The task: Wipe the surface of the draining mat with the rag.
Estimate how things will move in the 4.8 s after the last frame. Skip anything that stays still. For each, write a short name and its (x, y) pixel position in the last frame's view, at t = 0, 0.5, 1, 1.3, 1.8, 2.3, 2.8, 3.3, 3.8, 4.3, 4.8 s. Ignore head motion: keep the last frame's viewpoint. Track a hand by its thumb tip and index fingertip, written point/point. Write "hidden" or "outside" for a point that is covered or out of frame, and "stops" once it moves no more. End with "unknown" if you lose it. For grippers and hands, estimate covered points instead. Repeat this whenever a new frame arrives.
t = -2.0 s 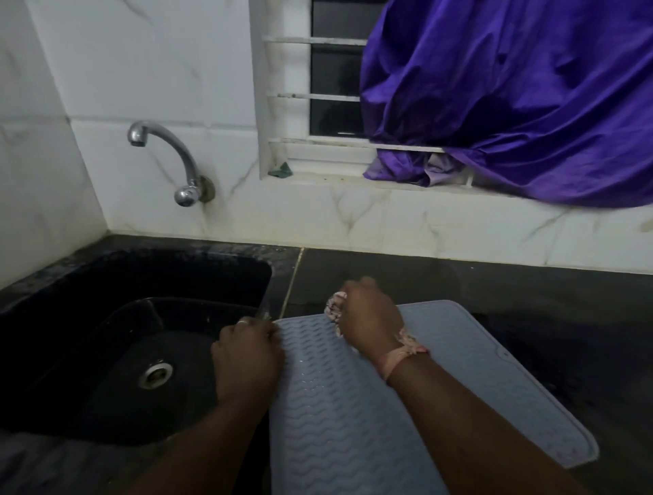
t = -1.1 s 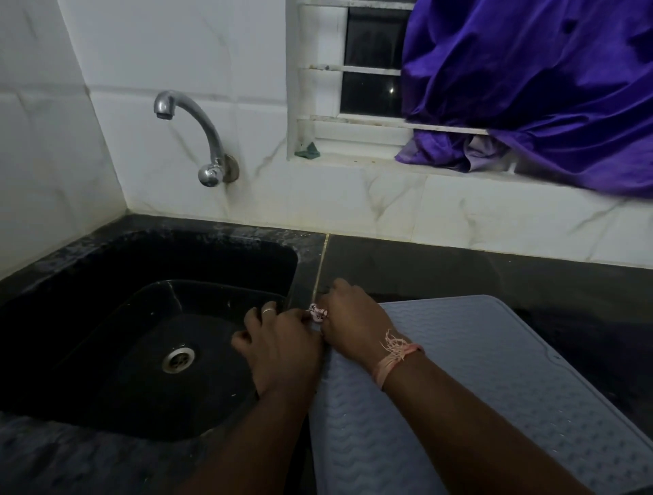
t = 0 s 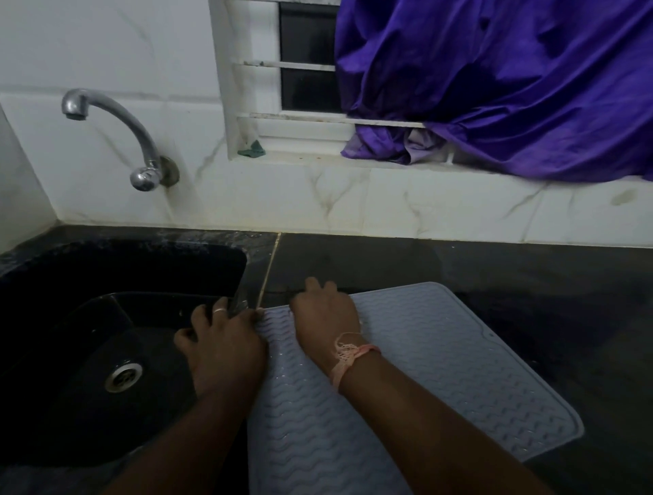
small white patterned rag: (296, 306) (357, 304) (373, 300) (391, 298) (420, 294) (401, 294) (438, 293) (404, 296) (346, 302) (329, 305) (325, 305)
left hand: (251, 328)/(259, 308) (263, 325)/(268, 307) (316, 314)/(314, 304) (315, 314)/(315, 305) (316, 317)/(315, 307) (317, 315)/(316, 303) (317, 314)/(317, 304) (305, 317)/(308, 309) (252, 332)/(251, 335) (249, 328)/(250, 332) (248, 327)/(249, 331)
right hand: (307, 308)/(302, 307) (371, 302)/(363, 298) (388, 300)/(381, 294) (389, 297)/(383, 294) (438, 297)/(430, 291) (420, 301)/(409, 294) (447, 288)/(445, 286) (409, 298)/(406, 300) (353, 302)/(351, 303) (335, 300)/(335, 300) (331, 300)/(333, 300)

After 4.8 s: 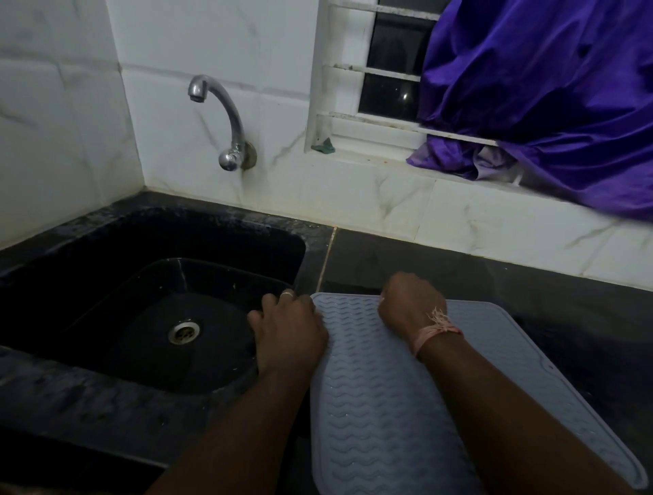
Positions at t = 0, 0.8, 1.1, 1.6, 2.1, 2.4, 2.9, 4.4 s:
small white patterned rag: (383, 300) (370, 305) (335, 307) (419, 308) (448, 314) (465, 315) (493, 316) (439, 314)
left hand: (315, 306)/(313, 310) (313, 305)/(309, 308) (315, 310)/(319, 307) (312, 313)/(319, 308) (313, 313)/(322, 303) (317, 315)/(324, 310) (325, 316)/(330, 313) (324, 324)/(318, 326)
right hand: (390, 296)/(390, 297) (374, 297)/(374, 301) (342, 306)/(338, 298) (431, 306)/(428, 300) (462, 314)/(459, 310) (438, 314)/(433, 306) (509, 312)/(507, 311) (446, 316)/(441, 320)

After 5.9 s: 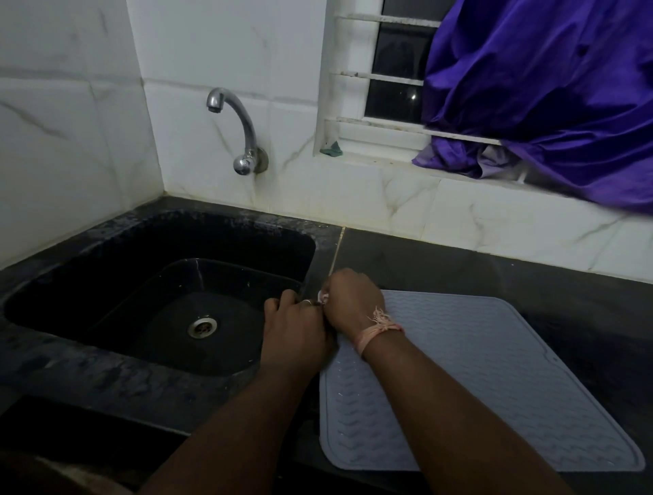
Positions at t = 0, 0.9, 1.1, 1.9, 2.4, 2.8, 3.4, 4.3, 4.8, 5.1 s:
small white patterned rag: (323, 297) (345, 311) (376, 312) (401, 318) (437, 325) (466, 329) (475, 362) (489, 323) (507, 320) (517, 319)
left hand: (330, 319)/(322, 328) (331, 313)/(320, 323) (332, 313)/(322, 318) (331, 313)/(320, 321) (334, 313)/(325, 320) (330, 317)/(319, 327) (349, 313)/(332, 309) (349, 309)/(337, 311) (351, 309)/(339, 313) (346, 312)/(338, 312)
right hand: (326, 296)/(328, 297) (351, 308)/(346, 305) (382, 307)/(378, 305) (414, 317)/(406, 311) (390, 319)/(385, 311) (482, 331)/(476, 324) (426, 348)/(424, 341) (501, 329)/(498, 327) (538, 329)/(542, 322) (528, 324)/(529, 319)

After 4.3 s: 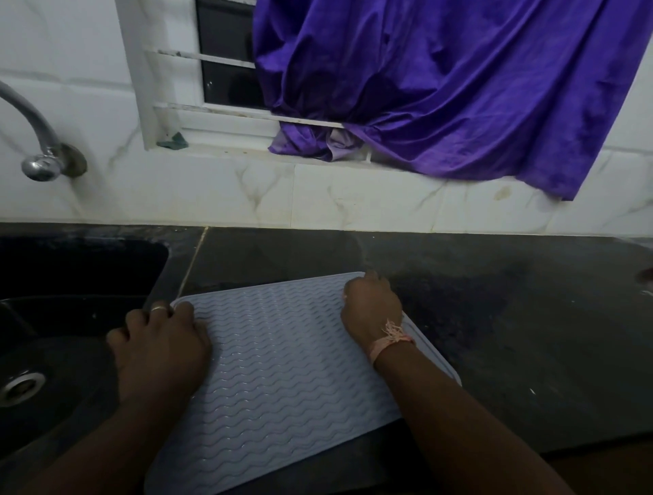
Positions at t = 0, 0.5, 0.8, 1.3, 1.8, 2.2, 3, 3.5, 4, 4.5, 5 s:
small white patterned rag: (346, 297) (362, 291) (371, 287) (310, 297) (304, 298) (235, 309) (170, 320) (197, 317) (209, 328) (194, 324) (298, 316)
left hand: (195, 320)/(184, 325) (198, 320)/(187, 327) (193, 324)/(186, 326) (188, 336)/(188, 327) (177, 332)/(176, 331) (174, 331)/(175, 335) (173, 336)/(164, 336) (155, 345)/(162, 334) (161, 336)/(166, 319) (173, 332)/(174, 323) (171, 334)/(169, 332)
right hand: (355, 301)/(354, 299) (386, 292)/(390, 285) (378, 290)/(381, 285) (319, 298)/(315, 304) (312, 305)/(308, 312) (244, 312)/(234, 314) (170, 326)/(173, 328) (195, 324)/(188, 320) (207, 325)/(213, 320) (197, 329)/(191, 330) (301, 313)/(301, 313)

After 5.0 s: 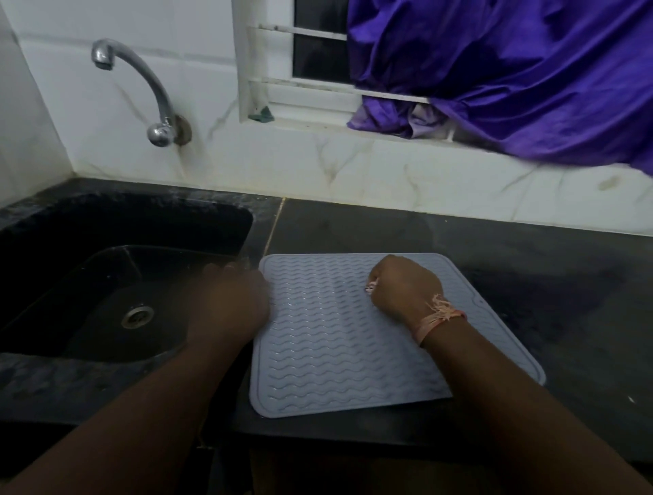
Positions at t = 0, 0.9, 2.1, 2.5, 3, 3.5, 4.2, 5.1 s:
small white patterned rag: (372, 286) hidden (435, 288) (467, 292) (419, 291) (420, 289) (381, 293) (300, 291)
left hand: (263, 285)/(259, 284) (284, 280)/(281, 280) (332, 284)/(326, 294) (331, 284)/(324, 293) (329, 284)/(324, 294) (290, 295)/(285, 289) (275, 290)/(277, 285) (261, 296)/(263, 295)
right hand: (376, 282)/(375, 283) (402, 288)/(400, 283) (445, 289)/(444, 283) (477, 289)/(481, 285) (426, 292)/(426, 296) (427, 290)/(424, 295) (388, 288)/(389, 292) (303, 294)/(302, 292)

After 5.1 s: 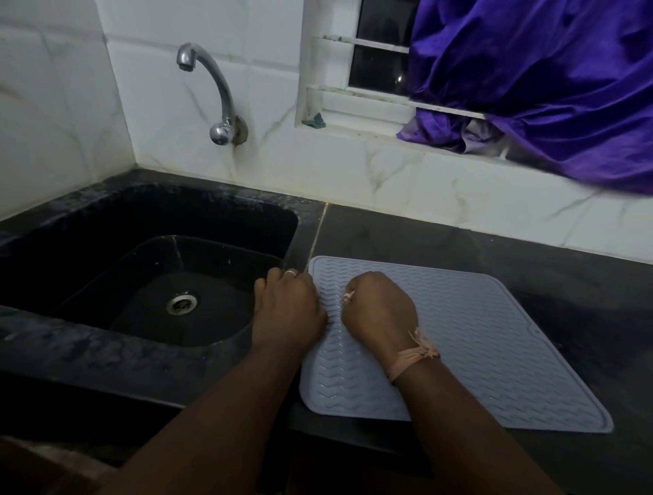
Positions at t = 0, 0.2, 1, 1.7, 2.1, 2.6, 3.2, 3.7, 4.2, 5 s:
small white patterned rag: (349, 296) (323, 291) (325, 299) (358, 303) (388, 312) (415, 315) (470, 326) (493, 376) (523, 331) (427, 329)
left hand: (311, 297)/(311, 296) (311, 292)/(312, 293) (311, 291)/(306, 290) (312, 291)/(312, 293) (330, 291)/(320, 297) (339, 290)/(331, 291) (375, 296)/(341, 285) (372, 295)/(342, 288) (371, 296)/(342, 289) (332, 336)/(329, 326)
right hand: (352, 300)/(351, 298) (322, 295)/(324, 298) (328, 302)/(324, 300) (365, 302)/(362, 299) (399, 316)/(392, 306) (428, 317)/(422, 311) (489, 329)/(479, 323) (440, 328)/(435, 325) (541, 336)/(536, 334) (419, 346)/(418, 313)

